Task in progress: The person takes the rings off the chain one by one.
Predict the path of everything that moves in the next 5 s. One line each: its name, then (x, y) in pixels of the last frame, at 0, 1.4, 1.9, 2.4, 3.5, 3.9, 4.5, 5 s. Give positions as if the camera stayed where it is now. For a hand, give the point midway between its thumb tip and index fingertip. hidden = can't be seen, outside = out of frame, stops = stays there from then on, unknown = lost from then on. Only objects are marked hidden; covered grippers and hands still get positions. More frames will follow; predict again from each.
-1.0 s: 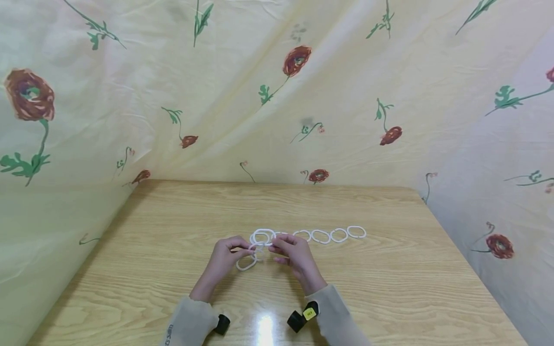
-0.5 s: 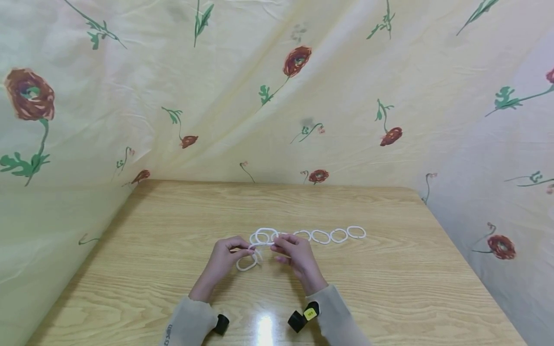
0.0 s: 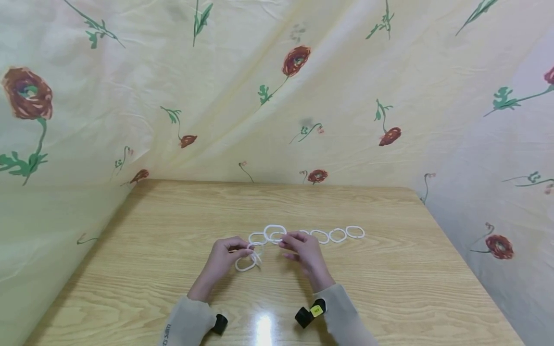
white plastic ring: (274, 234) (324, 237) (340, 236) (352, 239) (355, 245) stops
white plastic ring chain: (250, 257) (251, 257) (250, 257) (251, 257) (253, 257) (253, 257) (253, 255) (262, 254)
right hand: (291, 237) (342, 241) (357, 239) (370, 242) (375, 249) (372, 244) (332, 243) (297, 257)

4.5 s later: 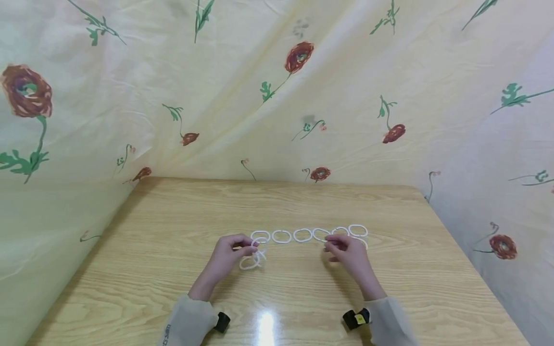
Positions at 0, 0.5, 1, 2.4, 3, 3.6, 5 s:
white plastic ring: hidden hidden (268, 243) (272, 249) (275, 245) (281, 238) (279, 239)
white plastic ring chain: (255, 254) (264, 252) (267, 256) (271, 252) (271, 255) (273, 260) (275, 253)
left hand: (266, 248) (272, 246) (275, 246) (283, 253) (283, 258) (279, 257) (279, 254)
right hand: (335, 242) (299, 256) (291, 249) (288, 244) (290, 241) stops

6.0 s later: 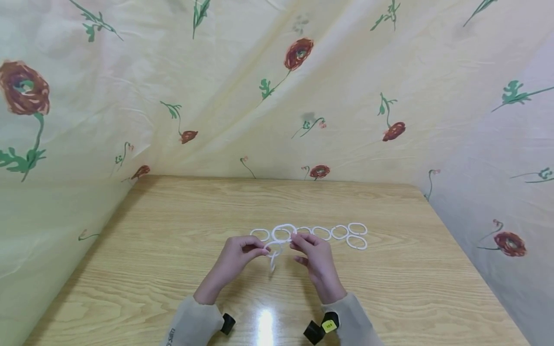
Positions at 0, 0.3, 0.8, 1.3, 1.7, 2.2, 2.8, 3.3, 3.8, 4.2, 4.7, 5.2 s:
white plastic ring: (284, 233) (291, 230) (304, 231) (322, 235) (333, 240) (340, 245) stops
white plastic ring chain: (274, 254) (273, 252) (272, 251) (272, 250) (271, 251) (270, 249) (270, 248) (269, 248) (269, 248) (269, 248) stops
right hand: (301, 236) (307, 233) (320, 234) (339, 239) (347, 243) (357, 246) (356, 247) (356, 250) (357, 251) (354, 246) (321, 242) (290, 257)

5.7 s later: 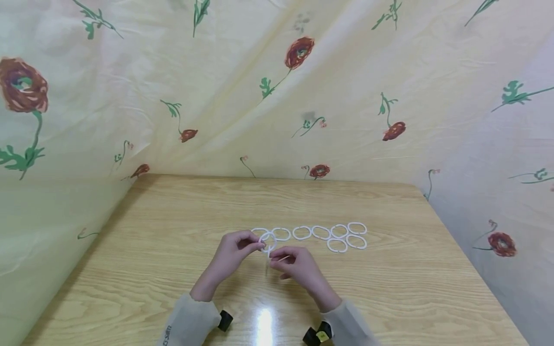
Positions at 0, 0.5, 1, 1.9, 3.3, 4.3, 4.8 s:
right hand: (278, 260) (275, 262) (278, 262) (284, 256) (288, 254) (289, 250) (288, 249)

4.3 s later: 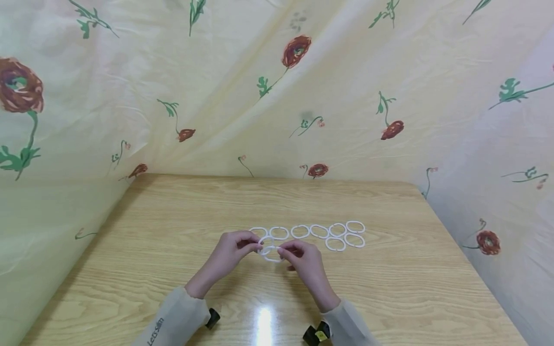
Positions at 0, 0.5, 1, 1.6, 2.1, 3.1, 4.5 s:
white plastic ring: (273, 254) (272, 254) (273, 255) (273, 255) (277, 254) (297, 252) (312, 249)
right hand: (287, 249) (286, 249) (286, 247) (287, 248) (290, 247) (310, 246) (324, 245)

